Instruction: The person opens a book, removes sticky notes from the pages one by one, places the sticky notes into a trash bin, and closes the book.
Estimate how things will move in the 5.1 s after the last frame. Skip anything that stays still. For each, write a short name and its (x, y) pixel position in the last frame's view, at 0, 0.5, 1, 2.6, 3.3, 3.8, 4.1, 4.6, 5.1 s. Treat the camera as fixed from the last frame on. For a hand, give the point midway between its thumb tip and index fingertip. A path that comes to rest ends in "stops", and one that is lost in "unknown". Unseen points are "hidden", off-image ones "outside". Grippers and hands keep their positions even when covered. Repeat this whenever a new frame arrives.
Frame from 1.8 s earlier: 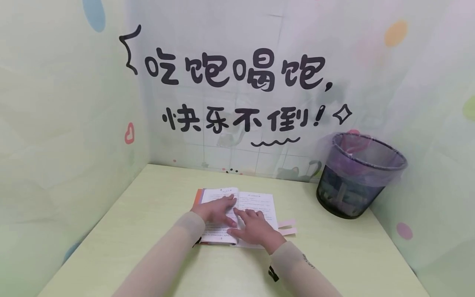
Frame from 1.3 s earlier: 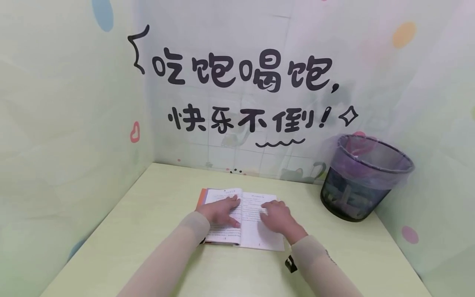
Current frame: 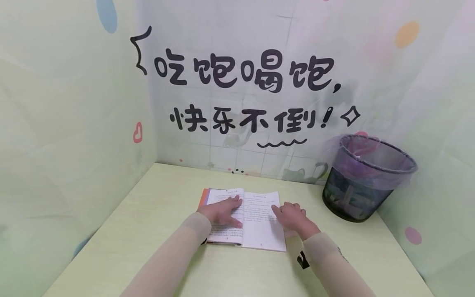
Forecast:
right hand: (270, 210) (267, 212) (258, 197) (232, 215) (227, 218) (229, 218) (230, 219) (253, 208) (261, 215)

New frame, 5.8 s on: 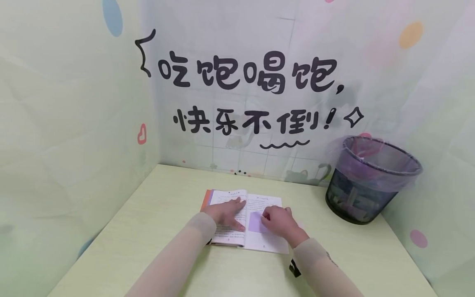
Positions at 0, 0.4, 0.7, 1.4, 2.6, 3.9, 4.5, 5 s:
purple square sticky note: (259, 223) (259, 223) (259, 222) (280, 202) (376, 148) hidden hidden hidden
right hand: (256, 219) (257, 222) (260, 223) (282, 204) (380, 155) (308, 186) (286, 225) (289, 230)

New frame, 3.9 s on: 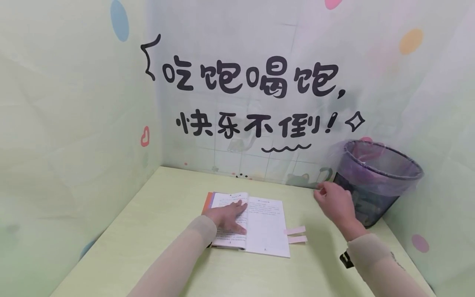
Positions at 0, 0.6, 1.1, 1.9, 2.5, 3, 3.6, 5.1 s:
pink sticky note strip: (295, 230) (295, 230) (293, 232) (302, 220) (349, 164) (384, 158) hidden hidden
right hand: (309, 189) (287, 228) (290, 233) (299, 222) (348, 168) (387, 161) (348, 168) (276, 221)

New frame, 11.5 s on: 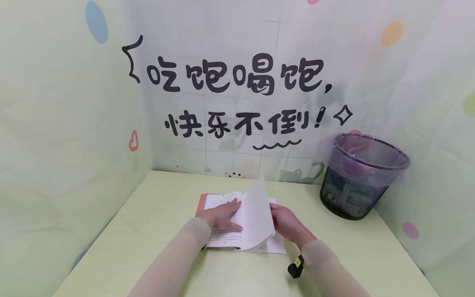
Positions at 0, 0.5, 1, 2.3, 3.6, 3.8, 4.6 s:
left hand: (236, 215) (234, 214) (222, 213) (231, 211) (236, 215) (236, 215) unknown

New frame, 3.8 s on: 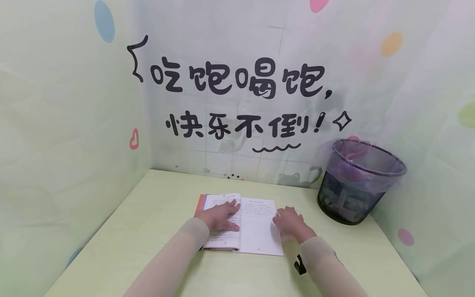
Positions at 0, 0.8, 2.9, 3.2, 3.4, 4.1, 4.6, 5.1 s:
right hand: (269, 216) (261, 208) (231, 215) (226, 219) (223, 220) (222, 220) (230, 217) (261, 209)

